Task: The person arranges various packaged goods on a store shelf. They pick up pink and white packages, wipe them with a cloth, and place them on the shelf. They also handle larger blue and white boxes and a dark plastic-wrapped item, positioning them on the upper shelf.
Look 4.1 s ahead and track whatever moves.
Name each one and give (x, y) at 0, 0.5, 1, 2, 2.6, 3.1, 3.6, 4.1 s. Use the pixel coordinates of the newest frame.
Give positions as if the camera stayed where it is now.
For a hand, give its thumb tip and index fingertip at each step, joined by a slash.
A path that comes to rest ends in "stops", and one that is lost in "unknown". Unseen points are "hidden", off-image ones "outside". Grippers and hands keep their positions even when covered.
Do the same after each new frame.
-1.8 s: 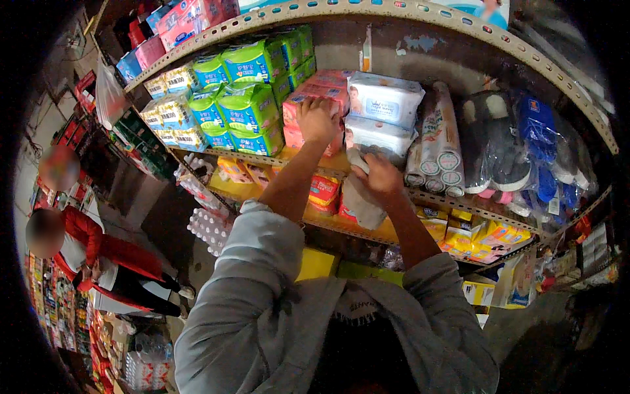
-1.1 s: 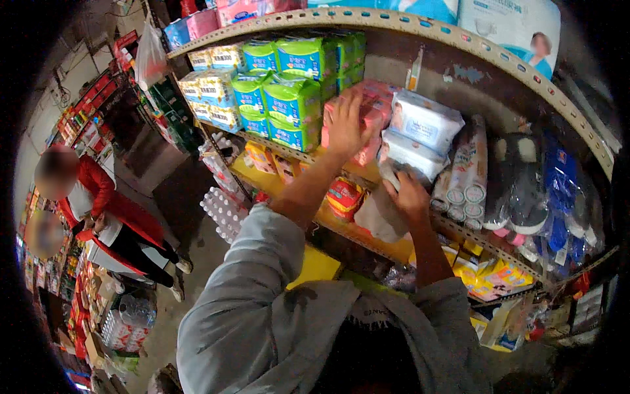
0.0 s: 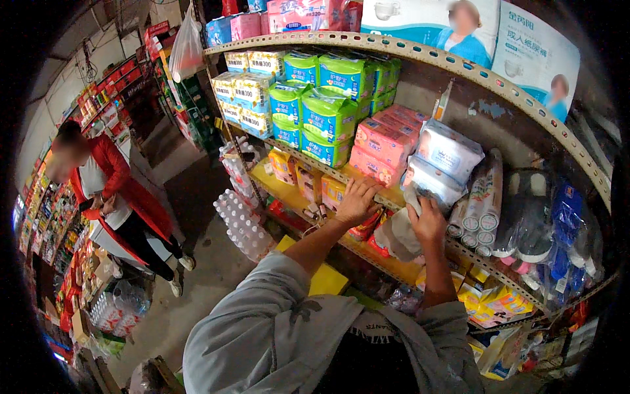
grey cleaning cloth: (400, 230) (400, 229) (399, 230) (402, 229) (410, 236) (414, 236) (407, 237) (403, 231)
left hand: (378, 206)/(380, 186) (377, 207)/(379, 186) (379, 207)/(380, 186) (380, 209)/(382, 188) (327, 176)/(326, 155) (174, 119)/(176, 114) (202, 49)/(208, 41) (298, 13)/(295, 21)
right hand: (409, 206)/(420, 198) (409, 206)/(419, 199) (411, 206)/(421, 199) (414, 207)/(424, 201) (430, 208)/(441, 203) (437, 205)/(453, 206) (434, 209)/(449, 208) (429, 208)/(441, 209)

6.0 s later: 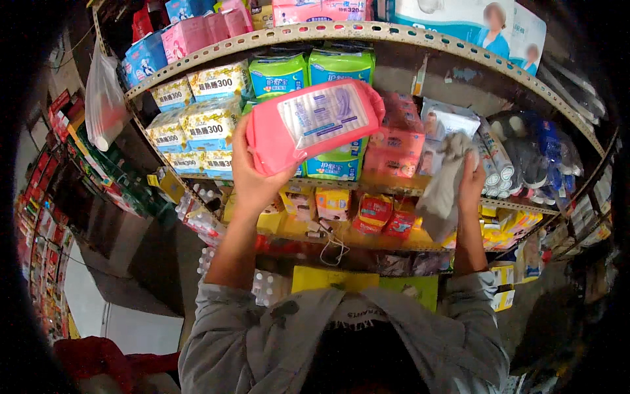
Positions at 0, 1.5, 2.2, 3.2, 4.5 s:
grey cleaning cloth: (443, 187) (368, 177) (338, 196) (354, 149) (351, 227)
large pink sanitary pad pack: (313, 123) (310, 156) (297, 140) (320, 153) (286, 152)
left hand: (304, 158)/(256, 113) (303, 176)/(268, 145) (309, 167)/(301, 144) (325, 186)/(300, 133) (263, 182)/(262, 142)
right hand: (470, 156)/(467, 151) (362, 149)/(369, 127) (336, 146)/(336, 137) (330, 101)/(325, 88) (371, 147)/(348, 141)

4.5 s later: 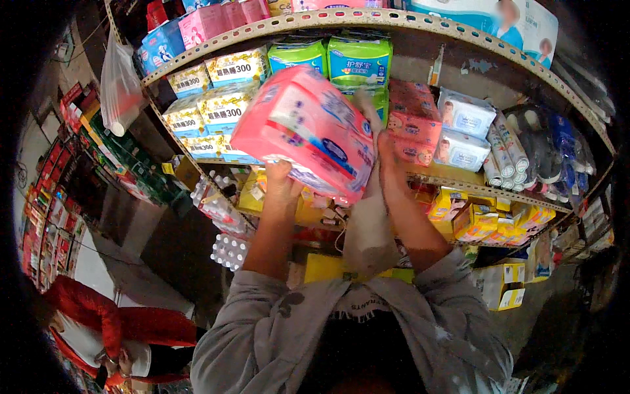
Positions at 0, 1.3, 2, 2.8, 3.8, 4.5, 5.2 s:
grey cleaning cloth: (369, 212) (417, 158) (413, 176) (421, 274) (429, 252) (398, 185) (414, 210)
large pink sanitary pad pack: (307, 133) (343, 177) (373, 235) (393, 245) (381, 215) (282, 165) outside
left hand: (284, 161)/(283, 124) (326, 209)/(278, 148) (327, 230)/(341, 203) (330, 212)/(349, 199) (357, 241)/(320, 180) (250, 171)/(241, 129) outside
right hand: (391, 132)/(368, 126) (374, 206)/(385, 162) (415, 206)/(409, 188) (421, 211)/(412, 200) (445, 211)/(430, 197) (395, 177)/(408, 160) (438, 184)/(440, 176)

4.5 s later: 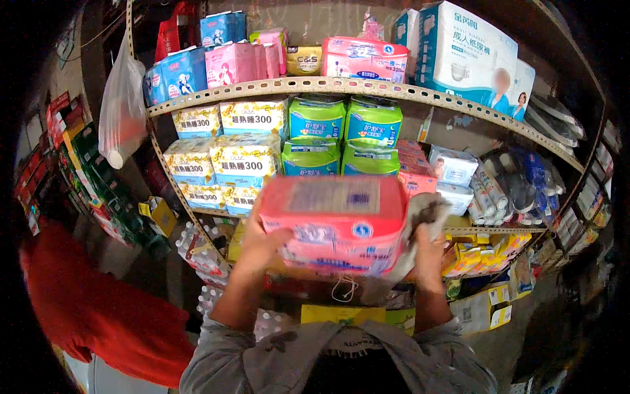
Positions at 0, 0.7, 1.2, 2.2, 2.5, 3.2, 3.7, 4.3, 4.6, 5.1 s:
grey cleaning cloth: (413, 236) (421, 256) (414, 249) (486, 30) (433, 31) (507, 93) (512, 140) (501, 147) (504, 150) (505, 144)
large pink sanitary pad pack: (332, 225) (369, 58) (378, 57) (382, 56) (380, 56) (381, 57) (395, 56) stops
white and teal adult diaper pack: (467, 61) (467, 61) (467, 61) (467, 61) (467, 61) (467, 61) (467, 61) (445, 50) stops
left hand: (292, 229)/(275, 185) (345, 40)/(314, 25) (365, 58)/(340, 27) (369, 65)/(362, 38) (372, 71)/(367, 40) (360, 66)/(355, 38) (394, 63)/(389, 34) (433, 48)/(412, 47) (438, 44)/(414, 49) (460, 60)/(436, 44)
right hand: (413, 230)/(420, 215) (441, 232)/(440, 225) (429, 225)/(425, 220) (461, 34)/(479, 20) (433, 57)/(430, 32) (495, 73)/(500, 52) (515, 111)/(508, 102) (493, 105)/(488, 96) (509, 89)/(508, 90) (511, 89)/(508, 85)

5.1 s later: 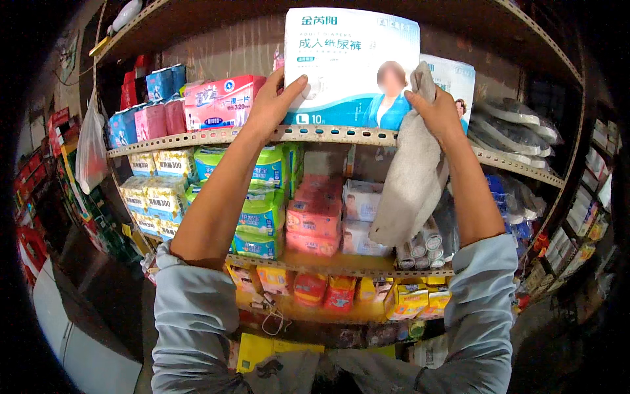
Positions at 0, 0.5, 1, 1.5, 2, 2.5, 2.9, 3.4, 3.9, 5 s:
grey cleaning cloth: (411, 167) (409, 167) (407, 173) (468, 176) (407, 129) (479, 196) (453, 189) (386, 178) (387, 182) (405, 320)
white and teal adult diaper pack: (351, 71) (359, 57) (366, 32) (418, 57) (431, 71) (423, 72) (405, 70) (325, 67) (329, 66) (338, 76)
left hand: (304, 79)/(296, 70) (296, 85)/(274, 58) (316, 95)/(264, 41) (360, 102)/(324, 42) (356, 120)/(342, 71) (365, 112)/(348, 66) (342, 104)/(323, 69) (283, 71)/(259, 41) (293, 76)/(279, 47) (318, 87)/(309, 59)
right hand: (407, 93)/(414, 90) (418, 92)/(434, 70) (418, 101)/(433, 76) (507, 104)/(515, 83) (363, 56)/outside (504, 117)/(510, 109) (453, 140)/(455, 130) (389, 84)/(400, 74) (385, 83)/(398, 85) (395, 291)/(390, 275)

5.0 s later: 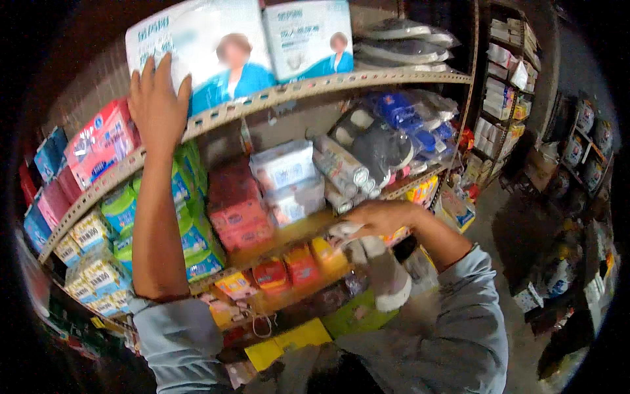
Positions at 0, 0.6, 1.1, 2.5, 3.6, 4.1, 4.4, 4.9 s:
grey cleaning cloth: (374, 261) (330, 175) (325, 160) stops
white and teal adult diaper pack: (202, 57) (203, 70) (205, 60) (201, 53) hidden hidden hidden hidden
dark slippers in plastic wrap: (406, 32) (406, 32) (409, 37) (442, 51) (292, 240) (293, 263) (292, 269) (285, 275)
left hand: (184, 77)/(167, 54) (184, 72)/(167, 50) (170, 79)/(157, 56) (163, 86)/(153, 63) (253, 275)/(253, 258) (247, 309)/(249, 286) (244, 316)/(248, 293) (242, 320)/(233, 298)
right hand: (349, 239)/(335, 227) (339, 112)/(340, 115) (419, 35)/(420, 16) (483, 90)/(491, 76) (373, 191)/(366, 175) (328, 210)/(325, 194) (326, 213)/(325, 199) (339, 208)/(327, 204)

